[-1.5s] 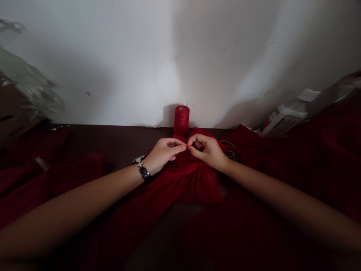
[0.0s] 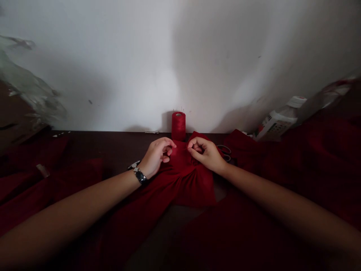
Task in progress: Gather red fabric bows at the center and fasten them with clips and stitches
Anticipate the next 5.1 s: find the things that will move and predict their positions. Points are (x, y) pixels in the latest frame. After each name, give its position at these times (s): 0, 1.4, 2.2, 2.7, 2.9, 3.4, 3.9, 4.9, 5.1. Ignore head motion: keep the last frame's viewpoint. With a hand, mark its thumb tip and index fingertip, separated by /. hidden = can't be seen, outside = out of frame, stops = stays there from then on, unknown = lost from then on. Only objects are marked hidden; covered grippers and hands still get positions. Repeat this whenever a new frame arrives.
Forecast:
left hand: (173, 144)/(175, 146) (181, 150)/(182, 152) (186, 156)/(185, 157) (187, 157)/(184, 157) (185, 157)/(184, 156) (180, 149)/(182, 146) (185, 153)/(182, 153) (183, 152)/(181, 154) (184, 154)/(180, 157)
right hand: (189, 150)/(190, 151) (186, 151)/(187, 152) (185, 154)/(183, 156) (186, 156)/(183, 157) (186, 156)/(185, 156) (187, 149)/(187, 152) (186, 150)/(186, 153) (187, 153)/(184, 149) (186, 155)/(184, 154)

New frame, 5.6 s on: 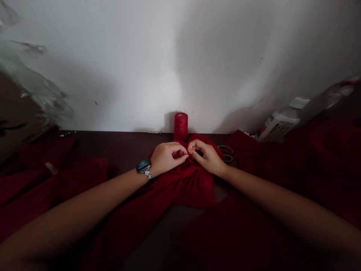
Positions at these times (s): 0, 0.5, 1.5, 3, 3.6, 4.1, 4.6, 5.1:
left hand: (187, 155)/(186, 155) (187, 158)/(183, 160) (187, 152)/(190, 151) (188, 149)/(189, 150) (187, 147)/(188, 149) (188, 147)/(187, 147) (189, 149)/(188, 150) (189, 150)/(189, 150)
right hand: (190, 151)/(189, 153) (189, 155)/(182, 156) (188, 150)/(188, 152) (192, 150)/(190, 150) (192, 149)/(187, 148) (193, 149)/(185, 146) (190, 148)/(189, 147) (190, 148)/(191, 151)

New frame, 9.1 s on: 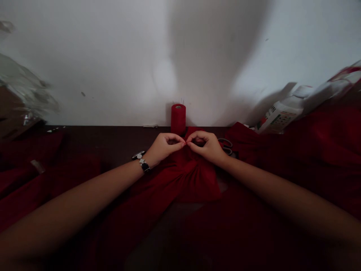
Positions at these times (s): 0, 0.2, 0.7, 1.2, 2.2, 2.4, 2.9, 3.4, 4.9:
left hand: (185, 144)/(186, 145) (185, 144)/(186, 145) (185, 144)/(186, 145) (186, 144)/(185, 145) (185, 145)/(184, 146) (185, 145)/(184, 146) (180, 146)/(180, 147) (177, 146)/(179, 147) (185, 143)/(180, 146)
right hand: (189, 143)/(187, 144) (189, 143)/(187, 144) (188, 143)/(187, 145) (188, 143)/(187, 144) (187, 144)/(186, 146) (187, 143)/(186, 145) (189, 138)/(188, 139) (190, 137)/(190, 139) (193, 134)/(193, 138)

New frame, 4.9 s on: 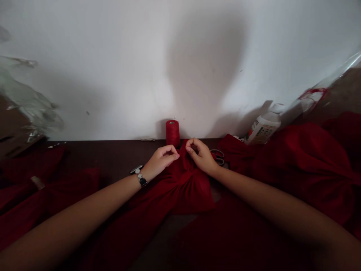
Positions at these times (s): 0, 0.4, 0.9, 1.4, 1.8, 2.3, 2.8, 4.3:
left hand: (180, 155)/(176, 159) (176, 157)/(174, 159) (173, 159)/(170, 160) (169, 155)/(173, 154) (182, 157)/(184, 153) (182, 158)/(179, 161) (174, 161)/(173, 163) (180, 171)/(182, 176)
right hand: (187, 147)/(188, 150) (187, 147)/(188, 150) (187, 148)/(187, 151) (187, 147)/(186, 147) (186, 150)/(185, 148) (189, 146)/(187, 147) (189, 146)/(186, 149) (205, 128)/(207, 128)

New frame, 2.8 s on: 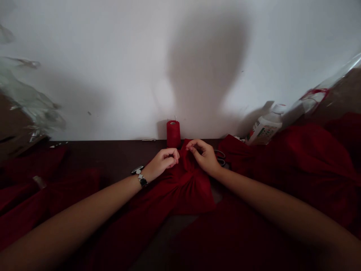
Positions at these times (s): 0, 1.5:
left hand: (175, 162)/(174, 163) (180, 172)/(183, 176)
right hand: (190, 146)/(187, 149) (206, 129)/(208, 128)

